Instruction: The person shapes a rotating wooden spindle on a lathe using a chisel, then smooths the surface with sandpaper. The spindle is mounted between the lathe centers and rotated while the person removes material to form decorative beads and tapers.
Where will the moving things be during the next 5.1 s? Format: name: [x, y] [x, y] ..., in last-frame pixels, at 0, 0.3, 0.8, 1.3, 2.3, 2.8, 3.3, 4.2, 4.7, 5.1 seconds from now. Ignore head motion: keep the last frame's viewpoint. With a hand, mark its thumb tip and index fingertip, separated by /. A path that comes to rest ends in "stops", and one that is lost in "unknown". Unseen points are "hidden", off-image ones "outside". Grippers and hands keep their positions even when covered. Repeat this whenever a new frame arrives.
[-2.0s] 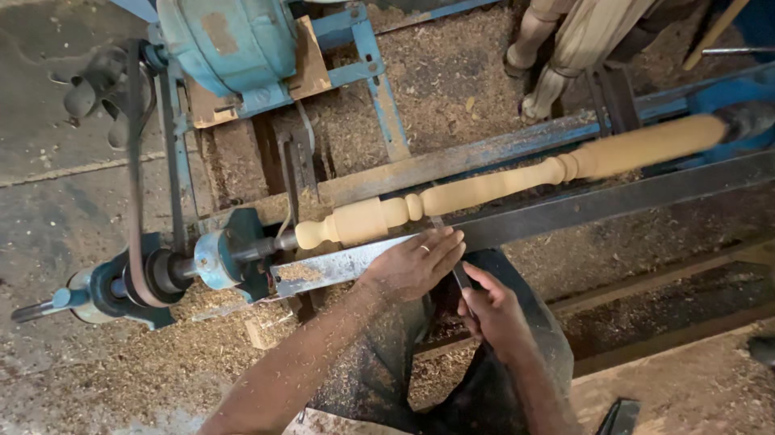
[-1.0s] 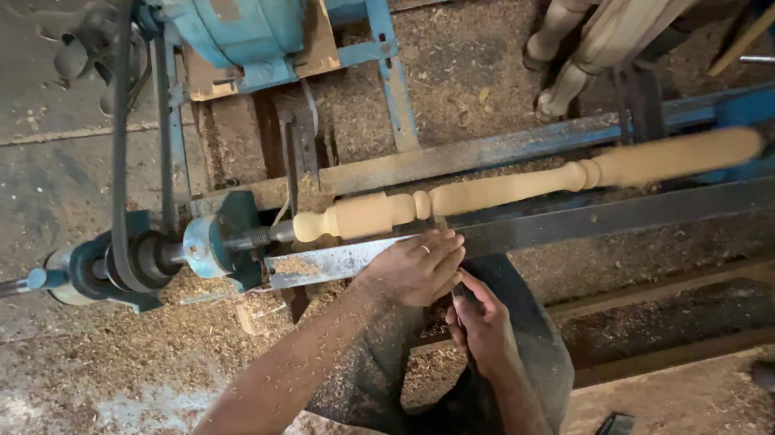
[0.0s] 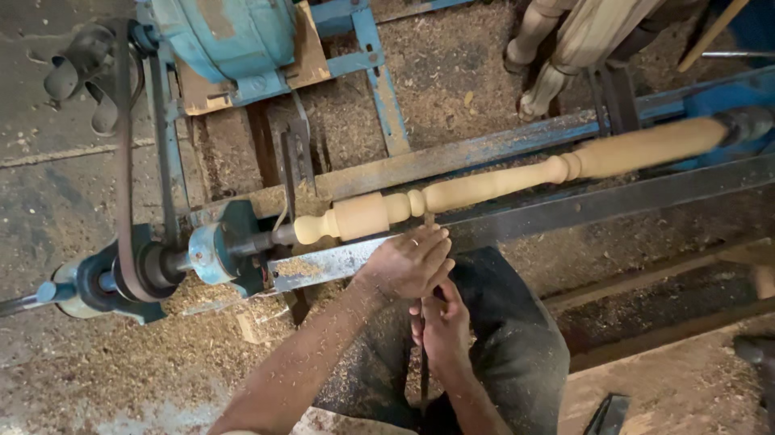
flat steel chisel: [427, 302] [459, 288] [469, 281] [476, 267] [464, 268] [447, 287] [428, 296] [422, 302] [456, 277] [438, 287]
left hand: [452, 266]/[445, 241] [449, 277]/[447, 241] [443, 279]/[459, 246] [400, 202]/[401, 187] [418, 269]/[440, 240] [431, 273]/[435, 246] [429, 271]/[428, 248] stops
right hand: [426, 295]/[423, 277] [451, 289]/[448, 265] [461, 291]/[465, 261] [474, 272]/[464, 253] [467, 276]/[456, 256] [446, 289]/[442, 265] [421, 301]/[428, 273] [416, 313]/[428, 281] [454, 278]/[446, 257] [439, 290]/[439, 267]

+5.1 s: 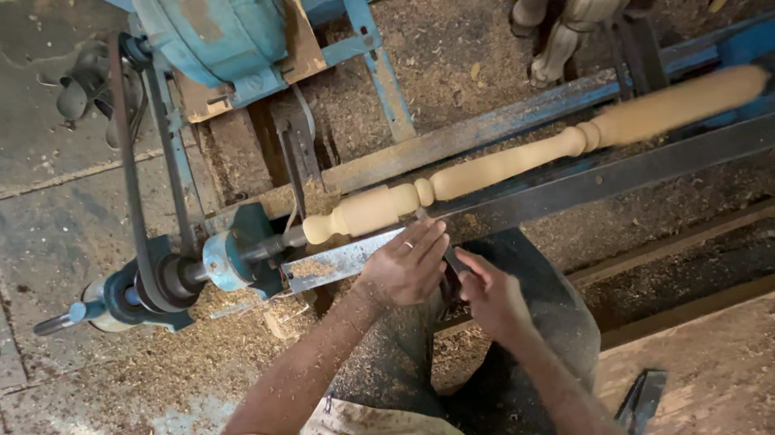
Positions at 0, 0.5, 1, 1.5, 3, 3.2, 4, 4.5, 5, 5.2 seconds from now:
flat steel chisel: [461, 273] [450, 286] [445, 287] [452, 280] [388, 310] [394, 310] [473, 274] [491, 257] [469, 265] [480, 268]
left hand: [446, 263]/[443, 235] [443, 262]/[438, 238] [447, 268]/[439, 244] [448, 267]/[442, 245] [436, 267]/[434, 247] [435, 266]/[432, 247] [456, 275]/[457, 231] [462, 278]/[473, 228] [457, 275]/[458, 232] [454, 272]/[460, 233]
right hand: [464, 275]/[461, 251] [444, 291]/[445, 260] [443, 294]/[447, 263] [451, 286]/[451, 257] [392, 276]/[390, 273] [396, 277]/[398, 275] [464, 271]/[459, 270] [488, 259]/[484, 257] [466, 266]/[462, 268] [473, 268]/[477, 258]

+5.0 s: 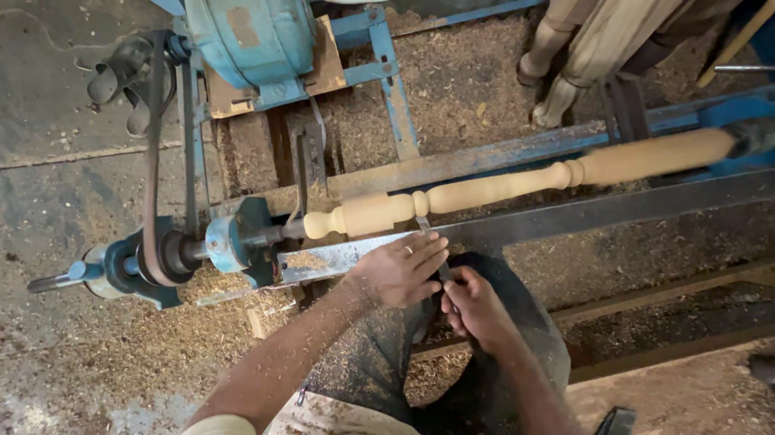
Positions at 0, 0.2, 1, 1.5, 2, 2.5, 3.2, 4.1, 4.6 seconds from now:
flat steel chisel: [451, 283] [460, 287] [612, 310] [625, 344] [558, 289] [547, 271] [547, 271] [543, 269] [541, 269]
left hand: [438, 290]/[444, 250] [435, 285]/[445, 250] [519, 150]/[497, 149] [553, 194]/[535, 166] [555, 257]/[584, 239] [552, 236]/[576, 209] [549, 235]/[576, 209] [549, 233]/[571, 209] [542, 234]/[567, 209]
right hand: [447, 283]/[444, 286] [454, 287]/[459, 279] [610, 329]/[614, 308] [615, 366]/[612, 344] [551, 270]/[535, 262] [535, 285]/[538, 262] stops

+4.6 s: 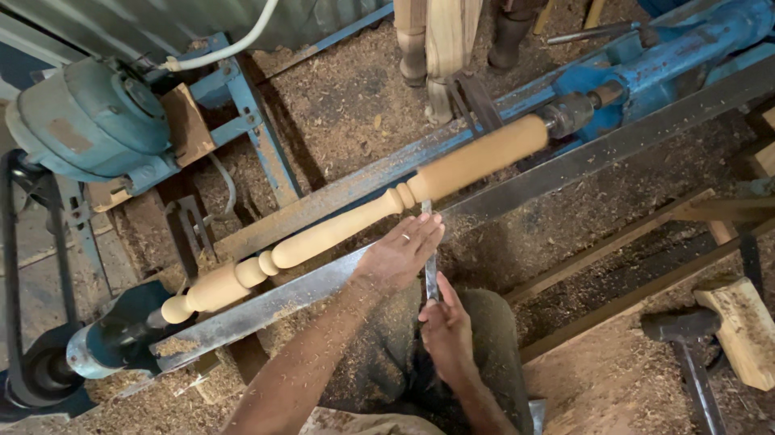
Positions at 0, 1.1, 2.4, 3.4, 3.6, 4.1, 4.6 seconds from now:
flat steel chisel: [432, 290] [475, 278] [425, 297] [476, 272] [481, 268] [491, 247] [477, 265]
left hand: [423, 255]/[439, 226] [435, 265]/[454, 233] [434, 261]/[435, 229] [447, 272]/[456, 229] [446, 273]/[459, 233] [449, 269]/[458, 227] [447, 271]/[450, 229]
right hand: [429, 308]/[440, 277] [477, 287]/[471, 259] [419, 305]/[432, 277] [474, 288]/[473, 257] [488, 279]/[478, 257] [501, 255]/[485, 237] [486, 272]/[476, 253]

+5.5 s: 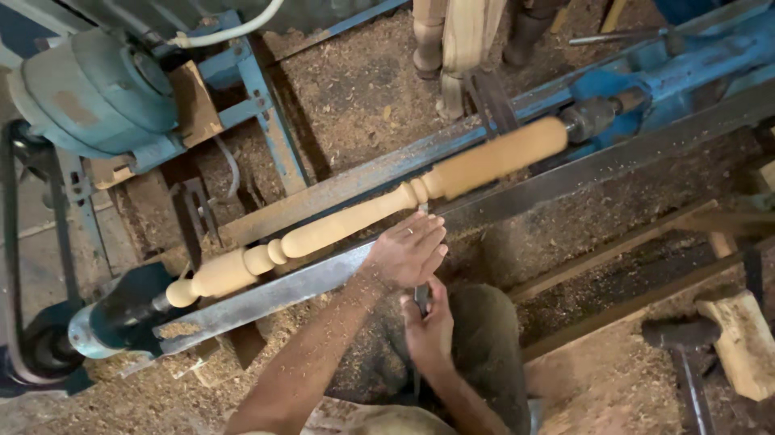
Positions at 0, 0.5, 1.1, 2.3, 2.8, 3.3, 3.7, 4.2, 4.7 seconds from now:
flat steel chisel: [421, 296] [408, 298] [406, 293] [460, 272] [469, 268] [476, 258] [475, 257] [439, 281] [410, 296]
left hand: [443, 250]/[442, 228] [434, 254]/[436, 231] [431, 253]/[433, 230] [439, 265]/[443, 223] [441, 272]/[449, 229] [442, 269]/[447, 229] [444, 263]/[445, 224] [436, 256]/[431, 225] [427, 247]/[424, 225]
right hand: [408, 301]/[421, 275] [407, 285]/[408, 265] [406, 284]/[405, 267] [461, 281]/[453, 252] [475, 278]/[466, 252] [479, 264]/[470, 244] [475, 262]/[468, 241] [437, 287]/[437, 258] [403, 291]/[410, 266]

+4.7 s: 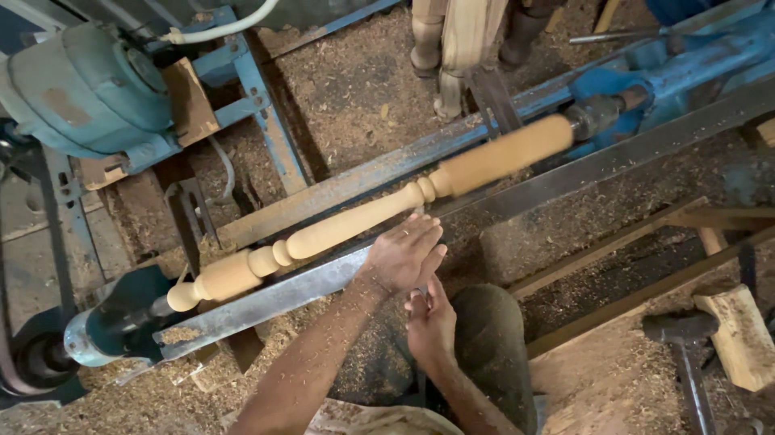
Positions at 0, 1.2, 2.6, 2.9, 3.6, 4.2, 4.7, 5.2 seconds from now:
flat steel chisel: [421, 297] [485, 252] [423, 291] [416, 295] [388, 285] [412, 293] [451, 272] [472, 258]
left hand: [440, 249]/[436, 227] [449, 263]/[450, 224] [437, 247]/[428, 223] [434, 250]/[433, 228] [423, 234]/[422, 220] [425, 243]/[427, 224] [439, 259]/[440, 223] [440, 260]/[449, 220]
right hand: [413, 293]/[419, 268] [488, 257]/[476, 236] [414, 292]/[421, 268] [400, 288]/[408, 278] [394, 272]/[385, 270] [417, 277]/[404, 268] [453, 274]/[443, 275] [475, 260]/[466, 264]

